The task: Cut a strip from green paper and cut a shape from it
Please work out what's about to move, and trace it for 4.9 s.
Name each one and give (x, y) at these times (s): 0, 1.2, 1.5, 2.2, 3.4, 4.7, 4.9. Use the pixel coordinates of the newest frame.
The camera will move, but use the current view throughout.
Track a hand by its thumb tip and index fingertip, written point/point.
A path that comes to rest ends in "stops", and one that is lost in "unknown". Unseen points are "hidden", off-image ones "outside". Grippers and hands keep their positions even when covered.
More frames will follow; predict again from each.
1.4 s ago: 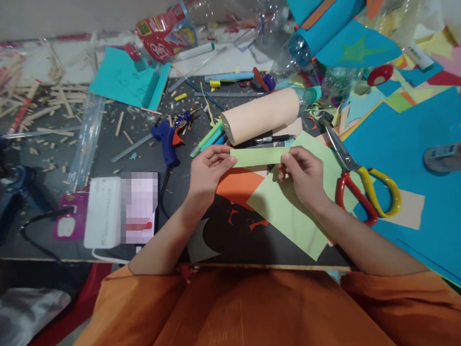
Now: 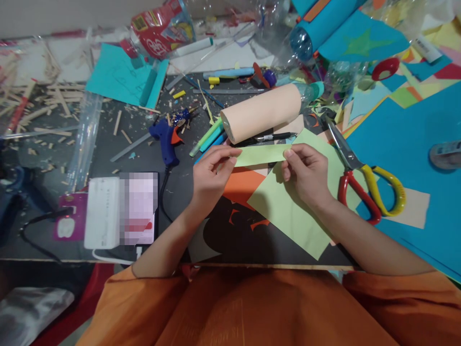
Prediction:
light green paper strip: (262, 155) (259, 178) (259, 174) stops
black pen: (274, 136) (274, 136) (268, 138) (374, 140) (300, 189) stops
left hand: (233, 157)/(240, 154) (261, 207)/(267, 204) (260, 203)/(268, 200) (263, 206)/(270, 200) (271, 215)/(269, 204) stops
right hand: (283, 151)/(286, 156) (257, 160)/(253, 166) (283, 139)/(267, 135) (303, 149)/(317, 160) (261, 184)/(263, 186) (260, 183)/(262, 189) (261, 180)/(264, 187)

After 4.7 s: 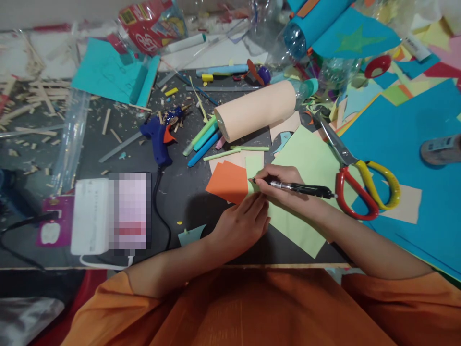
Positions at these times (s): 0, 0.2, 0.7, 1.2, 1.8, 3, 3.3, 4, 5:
black pen: (294, 186) (295, 185) (296, 185) (297, 185) (299, 185) (298, 177) (297, 178) (309, 172) (305, 168)
left hand: (268, 215)/(266, 203) (268, 215)/(266, 203) (267, 214)/(266, 202) (267, 214)/(267, 202) (268, 214)/(267, 203) (256, 199)/(262, 194) (254, 199)/(261, 195) (257, 201)/(261, 195) (257, 206)/(261, 202)
right hand: (255, 182)/(258, 188) (257, 179)/(259, 186) (257, 177)/(258, 185) (259, 176)/(260, 184) (261, 175)/(264, 183) (258, 172)/(259, 178) (259, 174)/(260, 180) (268, 168)/(273, 177) (264, 162)/(271, 175)

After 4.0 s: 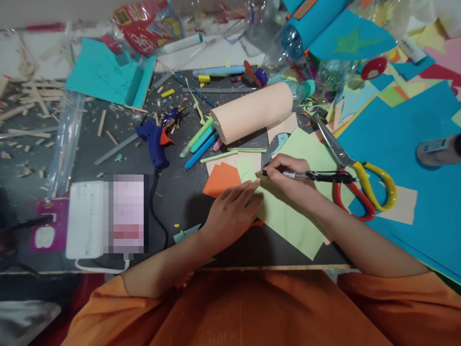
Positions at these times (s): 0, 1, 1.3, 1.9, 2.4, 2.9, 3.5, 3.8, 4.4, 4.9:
light green paper strip: (248, 173) (248, 173) (248, 173) (248, 173) (248, 173) (248, 173) (243, 171) (242, 169) (259, 189) (256, 188)
black pen: (306, 175) (302, 171) (298, 172) (301, 168) (305, 167) (304, 166) (284, 177) (271, 171) (267, 170) (267, 170)
left hand: (254, 203)/(259, 197) (255, 208)/(258, 204) (254, 207)/(259, 204) (256, 208)/(259, 205) (255, 208)/(259, 205) (255, 208)/(259, 205) (247, 190)/(248, 193) (233, 183)/(235, 187) (254, 191)/(262, 182) (260, 193)/(270, 200)
right hand: (265, 170)/(270, 179) (261, 165)/(269, 177) (258, 167)/(265, 178) (262, 166)/(273, 180) (265, 166)/(276, 179) (265, 169)/(278, 180) (271, 161)/(261, 152) (266, 173)/(267, 176) (263, 169)/(264, 157) (262, 165)/(269, 176)

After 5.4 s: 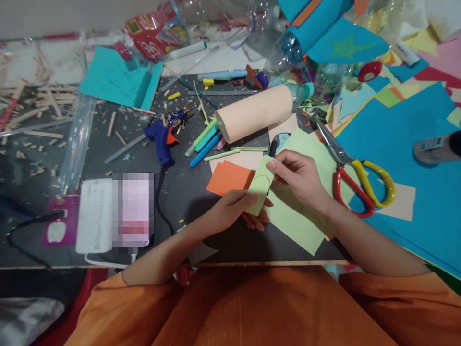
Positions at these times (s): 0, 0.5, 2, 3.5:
light green paper strip: (260, 185) (253, 177) (243, 171) (243, 172)
scissors with red and yellow handles: (348, 164) (348, 164) (292, 216) (278, 208)
left hand: (266, 193)/(271, 208) (258, 190)/(259, 209) (248, 184)/(242, 205) (251, 181)/(246, 205)
right hand: (266, 163)/(275, 176) (271, 172)/(271, 174) (312, 224)/(283, 233) (284, 210)/(267, 230)

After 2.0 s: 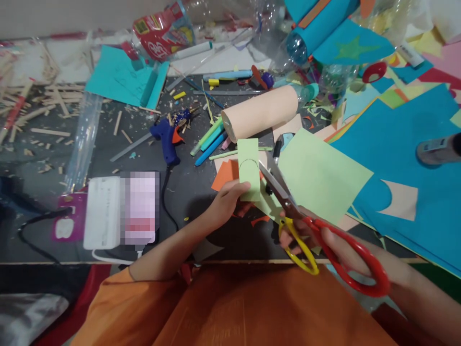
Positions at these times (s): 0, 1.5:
scissors with red and yellow handles: (297, 214) (282, 205)
right hand: (317, 221)/(287, 231) (289, 208)/(271, 227)

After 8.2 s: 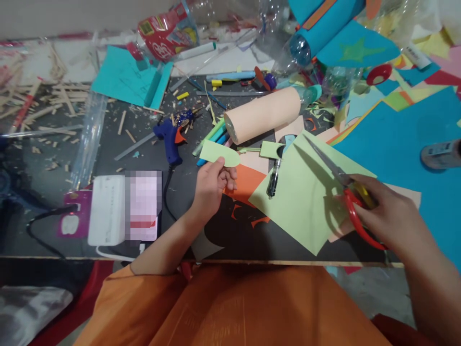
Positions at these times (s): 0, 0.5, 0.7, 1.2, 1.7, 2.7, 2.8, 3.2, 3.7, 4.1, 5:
light green paper strip: (220, 154) (221, 158) (235, 161) (240, 154) stops
black pen: (275, 171) (275, 171) (275, 171) (275, 171) (276, 164) (268, 156) (267, 155) (266, 152) (263, 154) stops
scissors with red and yellow handles: (347, 184) (352, 166) (353, 165) (353, 165) (353, 165) (353, 165) (353, 165) (353, 165) (333, 179) (367, 150) (366, 160)
large light green paper sheet: (310, 190) (310, 190) (310, 190) (310, 190) (304, 193) (310, 201) (309, 202) (307, 210) (304, 220) (305, 222) (290, 222)
orange paper piece: (245, 184) (245, 184) (245, 184) (245, 184) (245, 184) (224, 177) (224, 176) (229, 178) stops
left hand: (226, 154)/(231, 169) (228, 159)/(220, 158) (232, 163)/(230, 157) (246, 176)/(254, 175) (268, 214)/(278, 203) (257, 188)/(261, 183) (255, 185)/(259, 179) (252, 183)/(257, 177) (265, 208)/(276, 198) (269, 212)/(276, 199) (251, 178)/(253, 165)
right hand: (339, 192)/(342, 181) (353, 172)/(355, 156) (305, 171)/(299, 163) (277, 163)/(278, 137) (292, 153)/(290, 141) (286, 173)/(288, 142) (281, 182)/(283, 148) (264, 218)/(261, 184) (306, 172)/(301, 165) (349, 141)/(346, 140) (287, 175)/(294, 177)

